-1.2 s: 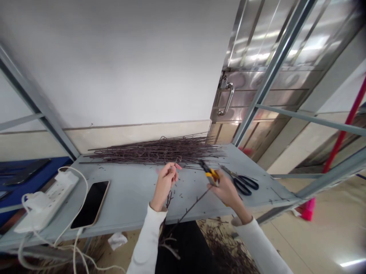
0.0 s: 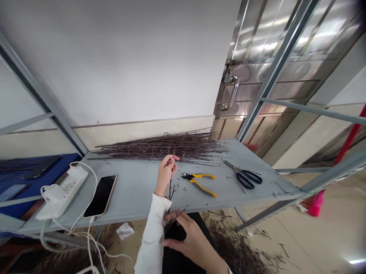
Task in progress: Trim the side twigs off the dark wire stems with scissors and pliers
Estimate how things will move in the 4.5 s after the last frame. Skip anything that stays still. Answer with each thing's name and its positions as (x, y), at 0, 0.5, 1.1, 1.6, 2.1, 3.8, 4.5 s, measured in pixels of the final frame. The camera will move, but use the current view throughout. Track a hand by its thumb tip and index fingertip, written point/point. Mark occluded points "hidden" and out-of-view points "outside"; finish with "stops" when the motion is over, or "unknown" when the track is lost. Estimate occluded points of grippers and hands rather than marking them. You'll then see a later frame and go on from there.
dark-handled scissors: (242, 174) (242, 174) (242, 174) (242, 174) (242, 174) (239, 171) (246, 160)
dark branched wire stem bunch: (171, 194) (169, 185) (175, 181) (174, 184) (173, 181) (180, 176) (179, 174)
left hand: (177, 157)/(178, 160) (162, 153)/(171, 147) (178, 179)/(179, 181) (175, 173)/(176, 183) (172, 174)/(173, 182) (186, 159)/(184, 160) (185, 159)/(184, 162)
right hand: (165, 241)/(165, 221) (163, 193)/(166, 195) (171, 166)/(173, 170) (178, 162)/(180, 164) (176, 168)/(180, 172) (244, 177)/(244, 174) (245, 166)/(253, 163)

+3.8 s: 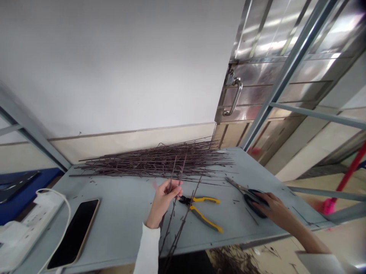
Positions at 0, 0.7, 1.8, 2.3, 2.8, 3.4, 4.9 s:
dark-handled scissors: (249, 196) (263, 192) hidden hidden (230, 209) (225, 198) (225, 200)
dark branched wire stem bunch: (174, 211) (173, 213) (173, 221) (175, 227) (174, 228) (172, 229) (171, 227)
left hand: (183, 186)/(181, 185) (180, 192)/(181, 192) (179, 201)/(178, 200) (183, 205)/(180, 206) (181, 206)/(180, 207) (179, 205)/(178, 209) (179, 205)/(180, 204)
right hand: (254, 200)/(254, 196) (258, 193)/(268, 188) unknown

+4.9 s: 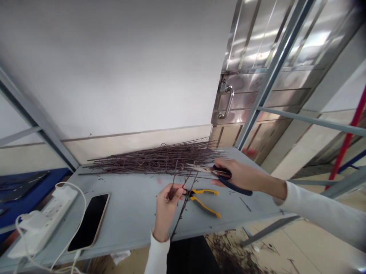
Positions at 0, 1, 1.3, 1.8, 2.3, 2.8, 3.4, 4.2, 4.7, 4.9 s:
yellow-handled cutting pliers: (201, 198) (201, 198) (201, 198) (201, 198) (201, 198) (201, 198) (200, 181) (198, 180) (199, 178) (200, 177)
dark-handled scissors: (218, 175) (221, 178) (222, 180) (235, 185) (257, 184) (241, 189) stops
dark branched wire stem bunch: (177, 205) (181, 205) (184, 207) (175, 206) (172, 204) (173, 204) (172, 205) (170, 207) stops
left hand: (184, 187)/(184, 189) (181, 192)/(187, 191) (184, 198)/(188, 188) (173, 188)/(175, 188) (172, 186)/(172, 184) (173, 185)/(173, 184) (173, 186)/(173, 187) (172, 189)/(174, 190) stops
right hand: (212, 180)/(222, 173) (214, 182)/(226, 177) (215, 181)/(229, 178) (224, 190)/(234, 181) (252, 186)/(260, 191) (213, 200)/(211, 186) (209, 188)/(200, 184) (202, 190)/(192, 180) unknown

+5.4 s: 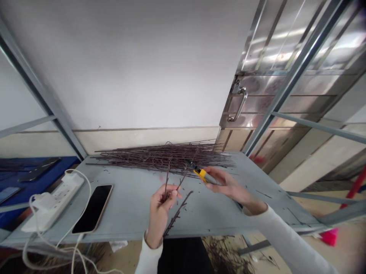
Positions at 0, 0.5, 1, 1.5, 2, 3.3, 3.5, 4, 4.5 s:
yellow-handled cutting pliers: (204, 175) (201, 172) (200, 177) (214, 197) (211, 186) (199, 198) (197, 197) (206, 209) (206, 209)
dark branched wire stem bunch: (171, 205) (172, 203) (174, 204) (175, 204) (176, 204) (171, 206) (170, 206) (183, 198) (180, 200)
left hand: (177, 190)/(179, 190) (181, 187)/(180, 188) (179, 187)/(179, 188) (183, 189)/(184, 192) (185, 191)/(186, 193) (176, 187)/(176, 187) (177, 187)/(177, 187) (194, 168)/(193, 169) (173, 186)/(174, 171)
right hand: (205, 185)/(200, 174) (203, 176)/(204, 165) (200, 188)/(201, 180) (222, 226)/(213, 213) (210, 206)/(208, 195) (206, 209)/(203, 193) (200, 206)/(198, 191) (174, 234)/(170, 215) (185, 191)/(184, 188)

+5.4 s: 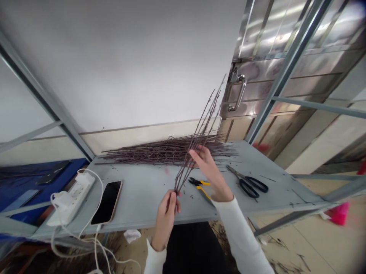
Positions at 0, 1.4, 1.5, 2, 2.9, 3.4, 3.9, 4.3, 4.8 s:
dark branched wire stem bunch: (186, 167) (182, 181) (181, 181) (178, 182) (179, 189) (180, 185) stops
left hand: (176, 192)/(181, 198) (173, 199)/(173, 207) (173, 200)/(172, 207) (167, 199)/(168, 208) (171, 185)/(170, 183) (182, 169)/(182, 170) (181, 170)/(180, 172) (177, 168)/(176, 170) (179, 168)/(178, 165)
right hand: (192, 149)/(195, 145) (186, 180)/(192, 176) (185, 181)/(190, 177) (180, 187)/(183, 186) (174, 204)/(176, 200) (174, 202)/(178, 202) (176, 198)/(177, 202) (178, 197)/(178, 201) (199, 193)/(198, 191)

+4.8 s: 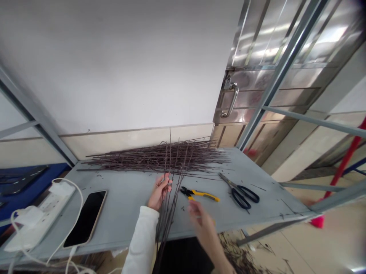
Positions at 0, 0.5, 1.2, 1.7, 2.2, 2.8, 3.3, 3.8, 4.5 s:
dark-handled scissors: (239, 192) (237, 191) (241, 157) (207, 154) (196, 156) (201, 160) (230, 183) (216, 218) (185, 195)
dark branched wire stem bunch: (170, 196) (171, 192) (174, 184) (174, 181) (174, 184) (173, 185) (171, 192) (169, 200) (169, 203)
left hand: (170, 177)/(170, 174) (171, 178)/(171, 175) (175, 163)/(175, 165) (173, 164)/(175, 167) (175, 165)/(178, 166) (173, 163)/(174, 166) (177, 166)/(173, 168) (178, 166)/(177, 165) (173, 164)/(171, 162)
right hand: (191, 206)/(190, 203) (239, 194)/(242, 191) (237, 160)/(245, 154) (198, 155)/(206, 159) (192, 153)/(198, 170) (190, 162)/(206, 169) (228, 178)/(221, 189) (213, 212)/(204, 220) (173, 196)/(183, 194)

